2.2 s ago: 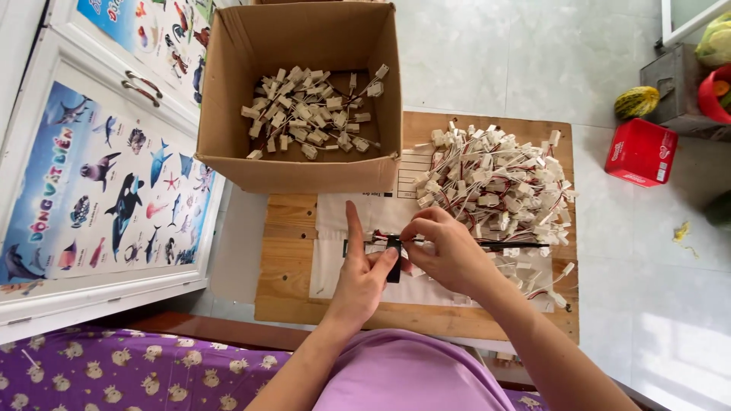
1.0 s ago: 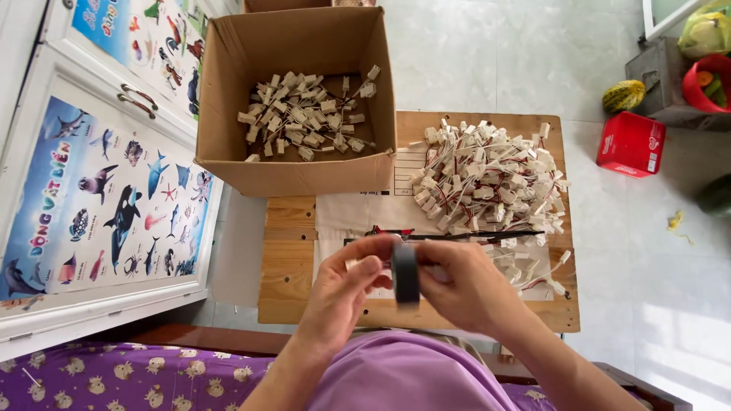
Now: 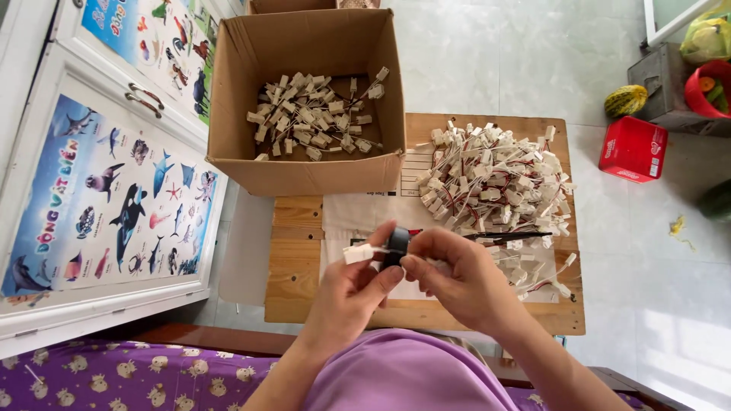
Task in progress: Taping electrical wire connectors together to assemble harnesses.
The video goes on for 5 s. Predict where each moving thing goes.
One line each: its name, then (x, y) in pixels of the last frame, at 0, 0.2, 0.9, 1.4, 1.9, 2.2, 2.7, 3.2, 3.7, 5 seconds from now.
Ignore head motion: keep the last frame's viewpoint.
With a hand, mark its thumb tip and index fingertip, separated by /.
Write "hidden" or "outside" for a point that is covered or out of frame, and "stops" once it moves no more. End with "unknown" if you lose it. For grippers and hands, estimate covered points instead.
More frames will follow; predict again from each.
black electrical tape roll: (395, 248) (397, 279) (361, 257) (346, 238) (292, 241) (304, 242) (313, 247) (307, 257) (302, 263) (399, 255)
wire harness with white connectors: hidden hidden hidden hidden hidden hidden hidden (450, 235) (384, 239) (406, 236)
left hand: (396, 273)/(394, 253) (400, 275)/(399, 235) (363, 263)/(368, 251) (372, 248)/(354, 222) (293, 234)/(283, 224) (305, 238)/(296, 229) (316, 241)/(307, 232) (312, 252)/(303, 240) (310, 258)/(302, 248) (397, 246)/(343, 206)
right hand: (407, 266)/(407, 269) (406, 262)/(400, 243) (408, 248)/(400, 241) (390, 277)/(381, 266) (396, 156)/(405, 168) (466, 275)/(465, 271) (466, 279)/(472, 270) (439, 235)/(436, 225) (380, 238)/(380, 234) (412, 245)/(407, 235)

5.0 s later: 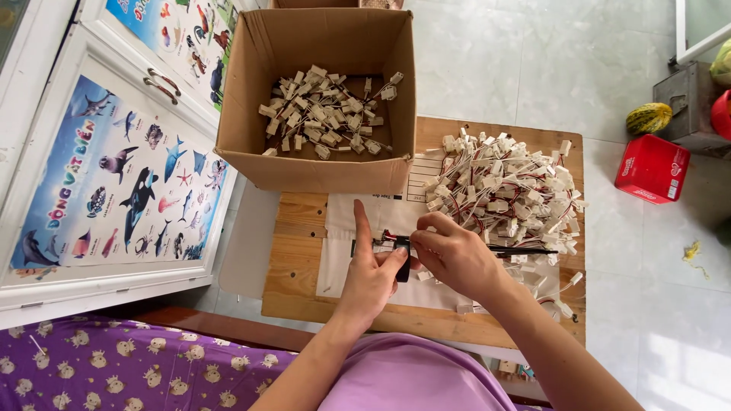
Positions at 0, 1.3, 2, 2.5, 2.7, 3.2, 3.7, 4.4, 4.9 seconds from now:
black electrical tape roll: (402, 259) (414, 248) (406, 294) (403, 248) (399, 257) (399, 272) (402, 282) (388, 298) (403, 328)
wire harness with white connectors: (411, 241) (409, 261) (419, 256) (406, 246) (405, 248) (400, 250) (403, 269) (403, 274) (413, 304)
left hand: (401, 251)/(350, 205) (405, 266)/(391, 204) (356, 216)/(398, 196) (394, 257)/(403, 215) (393, 255)/(405, 217) (398, 260)/(399, 256) (398, 270)/(408, 262) (393, 274)/(399, 273) (414, 287)/(421, 294)
right hand: (416, 251)/(412, 240) (423, 258)/(410, 258) (424, 259)/(423, 269) (442, 220)/(422, 250) (419, 249)/(413, 257) (410, 249)/(404, 238) (412, 270)/(404, 258) (412, 274)/(409, 261) (431, 299)/(421, 286)

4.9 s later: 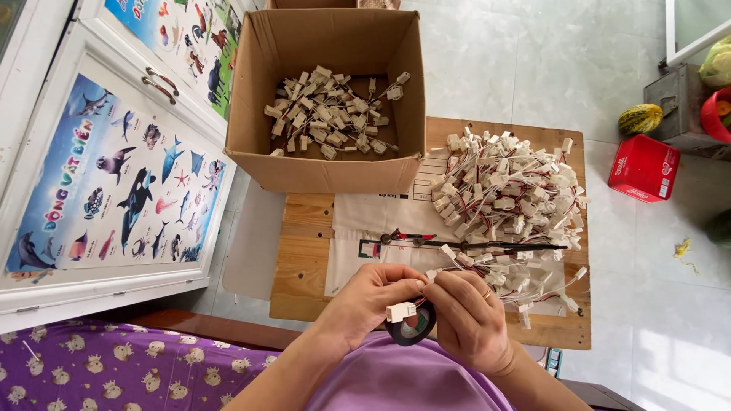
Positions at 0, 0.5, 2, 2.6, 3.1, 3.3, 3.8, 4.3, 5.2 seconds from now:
black electrical tape roll: (410, 323) (418, 283) (394, 282) (426, 263) (424, 260) (425, 291) (399, 290) (413, 243) (413, 273)
wire harness with white connectors: (420, 299) (442, 264) (452, 319) (414, 322) (439, 267) (436, 248) (412, 301) (413, 261) (417, 256)
left hand: (420, 283)/(428, 289) (420, 275)/(433, 271) (427, 326)/(408, 299) (405, 296)/(390, 220) (454, 307)/(408, 183) (433, 324)/(392, 249) (382, 242)/(397, 218) (402, 274)/(352, 228) (415, 269)/(422, 248)
right hand: (439, 294)/(429, 281) (443, 269)/(439, 258) (450, 320)/(459, 304) (436, 327)/(432, 319) (442, 266)/(445, 267) (461, 246)/(447, 241) (424, 303)/(421, 303) (439, 266)/(433, 263) (427, 258)/(429, 250)

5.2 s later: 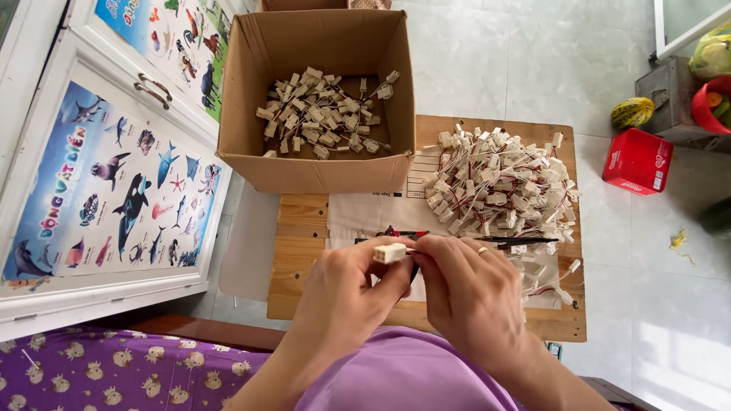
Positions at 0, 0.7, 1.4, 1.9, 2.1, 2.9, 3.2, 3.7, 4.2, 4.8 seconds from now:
black electrical tape roll: (408, 269) (372, 224) (282, 111) (258, 139) (269, 174) (342, 249) (397, 269) (409, 253) (409, 254) (402, 232)
wire harness with white connectors: (411, 252) (409, 277) (343, 140) hidden hidden hidden hidden hidden hidden hidden
wire harness with white connectors: hidden hidden hidden hidden (477, 263) (393, 237) (408, 238) (416, 238) (416, 237) (406, 255)
left hand: (409, 265)/(416, 244) (387, 245)/(369, 216) (332, 111)/(289, 93) (281, 140)/(260, 122) (288, 178)/(267, 158) (346, 262)/(344, 230) (402, 274)/(356, 212) (412, 249)/(367, 194) (409, 229)/(365, 186) (398, 254)/(401, 215)
right hand: (421, 254)/(423, 246) (412, 269)/(397, 266) (416, 209)/(409, 174) (475, 286)/(468, 273) (473, 268)/(472, 250) (401, 242)/(395, 237) (415, 240)/(416, 240) (423, 245)/(421, 238) (422, 244)/(420, 237) (422, 269)/(416, 258)

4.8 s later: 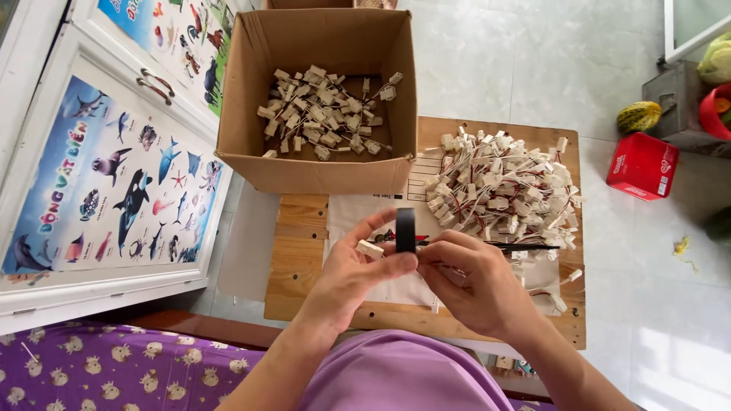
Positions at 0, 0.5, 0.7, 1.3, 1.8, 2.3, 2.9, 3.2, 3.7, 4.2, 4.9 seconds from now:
black electrical tape roll: (404, 232) (411, 244) (409, 230) (408, 240) (414, 299) (398, 344) (369, 220) (370, 213) (228, 77) (294, 175) (318, 226)
wire harness with white connectors: (407, 256) (417, 250) (406, 258) (405, 264) (412, 264) (405, 319) (409, 256) (413, 255) (277, 76) hidden hidden
wire harness with white connectors: hidden hidden hidden hidden hidden hidden hidden hidden hidden (451, 260) (393, 238)
left hand: (399, 255)/(403, 215) (418, 288)/(406, 244) (396, 258)/(383, 225) (411, 283)/(386, 217) (408, 286)/(411, 258) (409, 315)/(418, 321) (403, 237)/(380, 204) (399, 228)/(376, 198) (262, 63)/(229, 61) (316, 177)/(297, 157) (344, 226)/(324, 203)
right hand: (423, 270)/(417, 258) (430, 256)/(431, 257) (423, 267)/(422, 264) (424, 271)/(419, 273) (422, 269)/(420, 255) (410, 312)/(405, 313) (414, 273)/(413, 263) (415, 265)/(414, 254) (434, 265)/(434, 262) (452, 262)/(454, 257) (399, 238)/(394, 229)

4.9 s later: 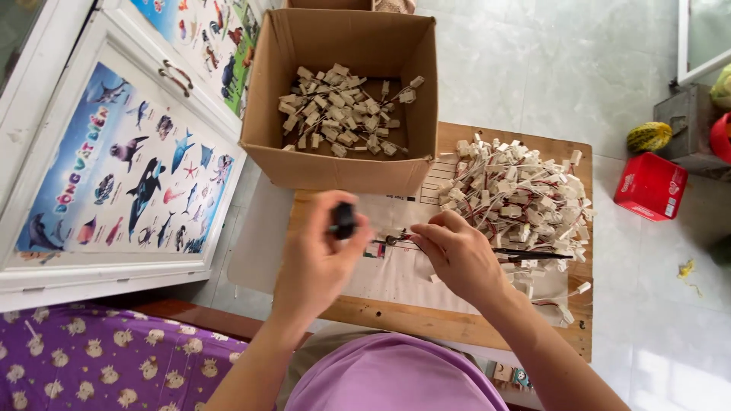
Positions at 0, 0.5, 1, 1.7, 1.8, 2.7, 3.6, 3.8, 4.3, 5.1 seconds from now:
black electrical tape roll: (342, 220) (373, 227) (413, 272) (419, 264) (420, 263) (426, 235) (425, 283) (432, 242) (426, 265) (389, 214)
wire harness with white connectors: (411, 237) (416, 239) (424, 245) (428, 243) (429, 243) (436, 247) (433, 260) (426, 250) (426, 254) (420, 252)
left hand: (367, 222)/(349, 198) (396, 238)/(382, 211) (413, 266)/(371, 213) (421, 240)/(377, 194) (422, 236)/(381, 191) (433, 253)/(430, 220) (411, 241)/(433, 219) (425, 266)/(398, 205) (425, 270)/(394, 210) (402, 233)/(391, 208)
right hand: (417, 238)/(413, 228) (426, 244)/(421, 236) (433, 256)/(430, 247) (433, 260)/(430, 252) (434, 261)/(428, 253) (446, 273)/(441, 267) (435, 274)/(431, 263) (446, 258)/(442, 262) (433, 262)/(429, 250) (424, 264)/(413, 251)

